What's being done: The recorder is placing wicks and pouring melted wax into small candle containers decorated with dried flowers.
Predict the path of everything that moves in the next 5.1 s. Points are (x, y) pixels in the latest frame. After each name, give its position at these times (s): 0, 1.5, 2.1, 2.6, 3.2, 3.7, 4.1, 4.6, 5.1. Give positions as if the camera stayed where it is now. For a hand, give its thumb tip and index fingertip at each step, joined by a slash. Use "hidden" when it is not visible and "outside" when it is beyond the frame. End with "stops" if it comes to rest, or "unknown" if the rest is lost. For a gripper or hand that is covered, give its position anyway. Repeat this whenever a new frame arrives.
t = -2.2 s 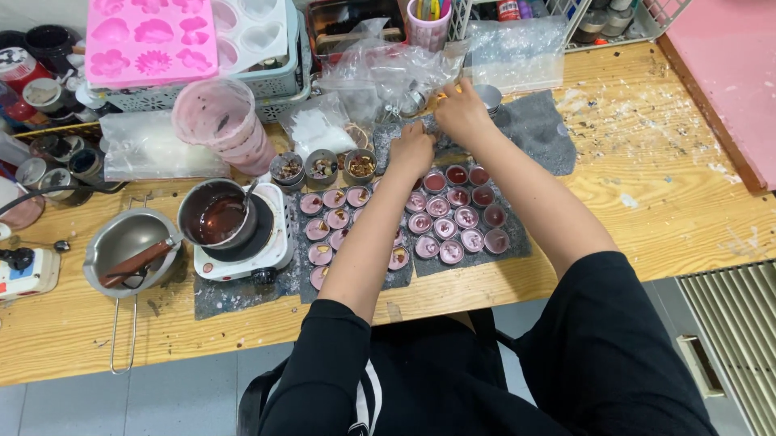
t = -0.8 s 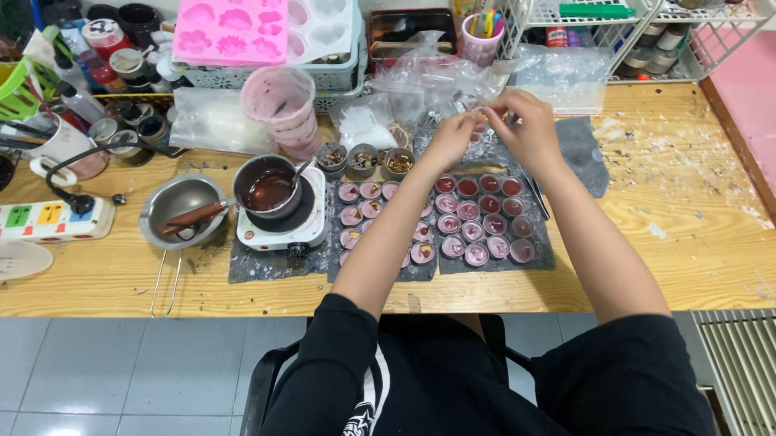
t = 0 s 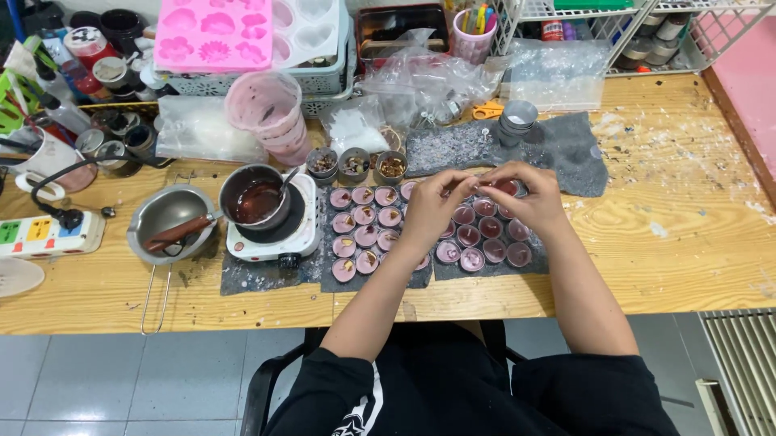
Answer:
short candle wick: (475, 184) (474, 188) (461, 182) (460, 180) hidden hidden hidden hidden hidden
left hand: (473, 183)/(474, 180) (472, 201)/(471, 189) (449, 194)/(456, 177) (450, 196)/(454, 179) (462, 166)/(467, 159) (460, 153)/(462, 146) (460, 160)/(468, 146) (463, 154)/(474, 141) (517, 163)/(521, 144)
right hand: (483, 191)/(487, 180) (480, 189)/(479, 181) (468, 189)/(471, 181) (465, 189)/(469, 183) (502, 150)/(497, 143) (483, 128)/(485, 126) (483, 126)/(489, 127) (484, 104)/(484, 101) (527, 144)/(531, 143)

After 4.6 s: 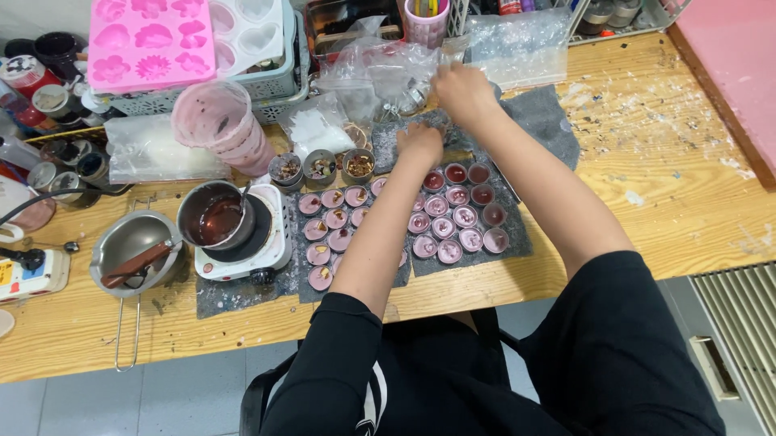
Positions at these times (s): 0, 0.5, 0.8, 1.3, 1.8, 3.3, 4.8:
short candle wick: hidden (485, 137) (483, 157) (482, 169) (479, 179) (482, 180) (483, 191)
left hand: (432, 149)/(443, 133) (481, 159)/(483, 138) (483, 168)/(485, 158) (474, 181)/(478, 159) (467, 181)/(473, 170) (459, 178)/(456, 174) (411, 297)/(400, 270)
right hand: (446, 96)/(446, 92) (489, 137)/(493, 135) (489, 157)/(489, 154) (490, 174)/(494, 167) (487, 185)/(488, 179) (488, 180)/(490, 173) (452, 290)/(465, 237)

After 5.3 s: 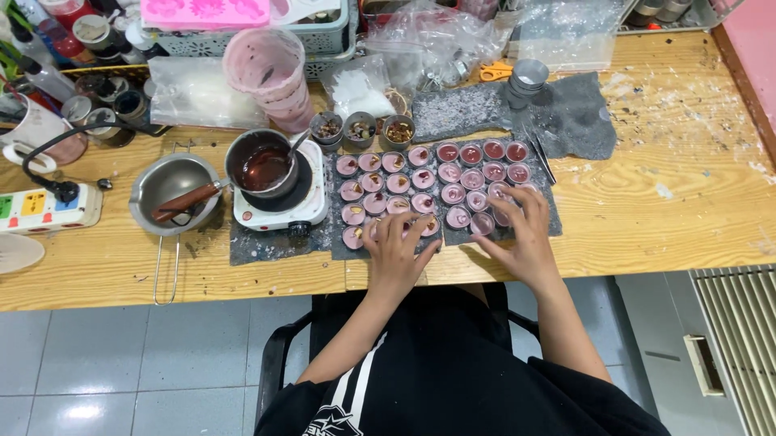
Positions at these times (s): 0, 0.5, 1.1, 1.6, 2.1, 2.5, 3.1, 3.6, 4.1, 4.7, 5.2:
dried flower piece: hidden hidden hidden hidden (408, 123) (434, 121) (462, 165) (457, 165) (458, 167) hidden hidden
left hand: (438, 246)/(426, 220) (395, 168)/(386, 138) (398, 172)/(391, 141) (398, 173)/(392, 142) (399, 170)/(393, 143) (406, 167)/(399, 140) (443, 173)/(448, 162) (447, 179)/(453, 169) (450, 181)/(454, 170) (447, 182)/(453, 167) (259, 194)/(243, 169)
right hand: (474, 238)/(490, 201) (417, 137)/(408, 128) (407, 127)/(407, 120) (406, 118)/(402, 109) (411, 126)/(411, 117) (443, 123)/(436, 116) (474, 166)/(467, 159) (462, 170)/(461, 162) (470, 177)/(462, 168) (466, 147)/(458, 136) (329, 155)/(322, 122)

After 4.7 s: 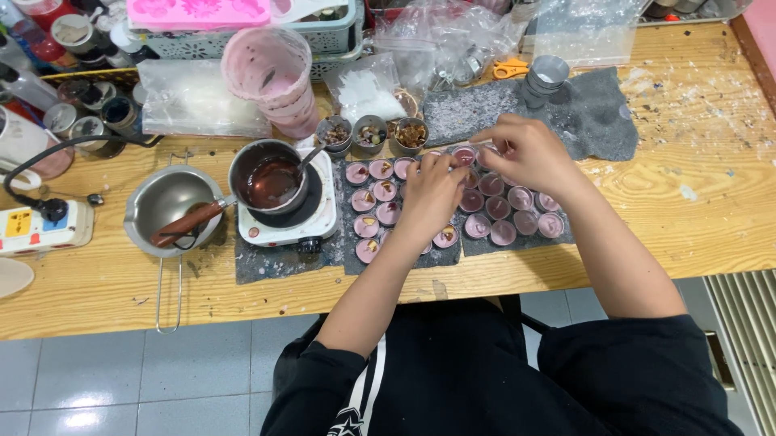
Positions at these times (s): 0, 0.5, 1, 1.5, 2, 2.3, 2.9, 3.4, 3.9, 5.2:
small steel saucepan with wooden handle: (267, 178) (267, 178) (275, 174) (366, 167) (422, 164) (416, 157) (445, 155) (481, 155) (459, 137) (426, 134)
metal spoon: (304, 161) (304, 161) (311, 154) (411, 145) (522, 145) (517, 149) (530, 132) (522, 148) (517, 125) (536, 131)
left hand: (460, 190)/(466, 173) (271, 214)/(253, 188) (222, 214)/(208, 216) (317, 211)/(297, 207) (380, 197)/(360, 194) (372, 190)/(355, 186) (400, 188)/(379, 182) (436, 185)/(418, 176) (417, 173)/(398, 167) (384, 169)/(367, 166)
right hand: (483, 155)/(474, 143) (341, 167)/(332, 131) (342, 112)/(330, 122) (473, 100)/(456, 109) (586, 116)/(568, 124) (568, 125)/(552, 129) (611, 107)/(588, 114) (556, 139)/(544, 139) (593, 95)/(572, 102) (595, 111)/(579, 116)

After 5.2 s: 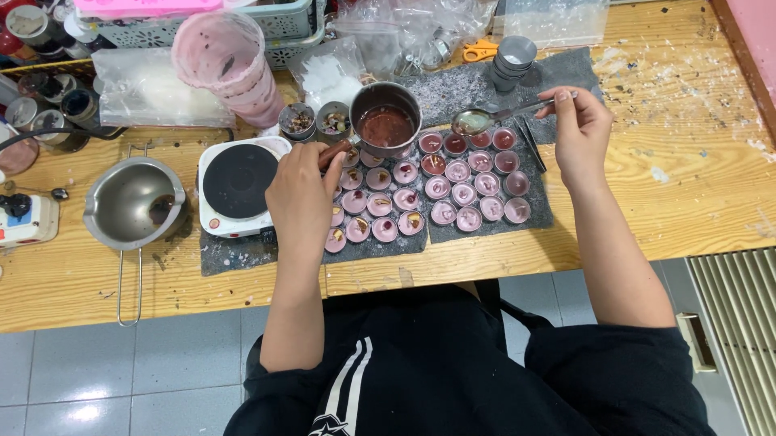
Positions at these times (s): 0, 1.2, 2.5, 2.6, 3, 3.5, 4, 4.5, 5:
small steel saucepan with wooden handle: (386, 119) (379, 124) (406, 126) (406, 126) (404, 127) (401, 131) (398, 131) (400, 137) (346, 139)
metal spoon: (503, 114) (474, 111) (554, 113) (556, 113) (556, 112) (529, 109) (529, 108) (446, 111) (382, 147)
left hand: (342, 156)/(324, 154) (336, 161)/(317, 155) (362, 161)/(343, 158) (362, 160)/(344, 157) (360, 161)/(343, 158) (358, 163)/(341, 160) (355, 164)/(337, 161) (353, 173)/(335, 166) (301, 188)/(282, 183)
right hand: (560, 91)/(545, 97) (523, 86)/(509, 93) (620, 96)/(599, 101) (617, 97)/(600, 102) (615, 98)/(598, 102) (583, 95)/(567, 99) (596, 89)/(576, 93) (511, 86)/(492, 89) (407, 129)/(396, 121)

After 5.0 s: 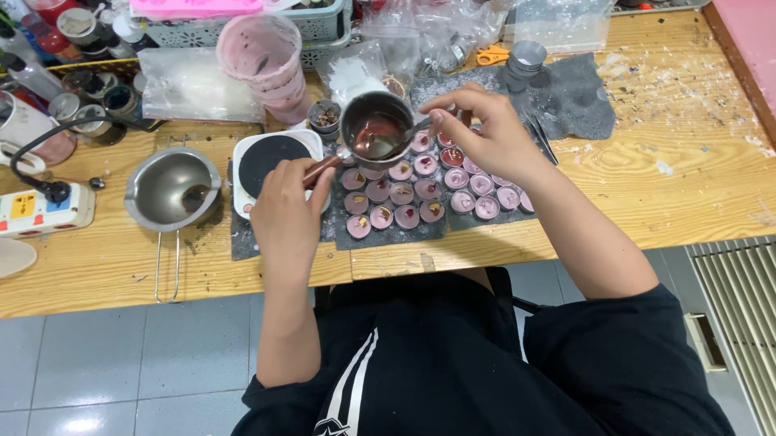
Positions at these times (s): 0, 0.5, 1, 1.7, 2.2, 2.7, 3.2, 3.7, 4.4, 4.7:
small steel saucepan with wooden handle: (376, 128) (323, 146) (403, 143) (441, 130) (435, 129) (434, 129) (432, 130) (425, 131) (416, 135) (383, 132)
metal spoon: (410, 134) (359, 137) (447, 129) (548, 128) (547, 128) (570, 127) (570, 127) (521, 134) (503, 118) (407, 132)
left hand: (333, 173)/(315, 168) (280, 197)/(262, 195) (358, 181)/(341, 177) (398, 160)/(380, 153) (393, 160)/(375, 153) (392, 160)/(374, 154) (390, 161)/(372, 154) (383, 162)/(367, 155) (373, 166)/(356, 161) (342, 174)/(325, 171)
right hand: (434, 117)/(422, 111) (390, 105)/(376, 107) (509, 89)/(492, 96) (604, 104)/(587, 112) (604, 105)/(587, 112) (633, 107)/(614, 113) (635, 106)/(615, 111) (575, 114)/(559, 119) (577, 90)/(557, 97) (443, 100)/(434, 100)

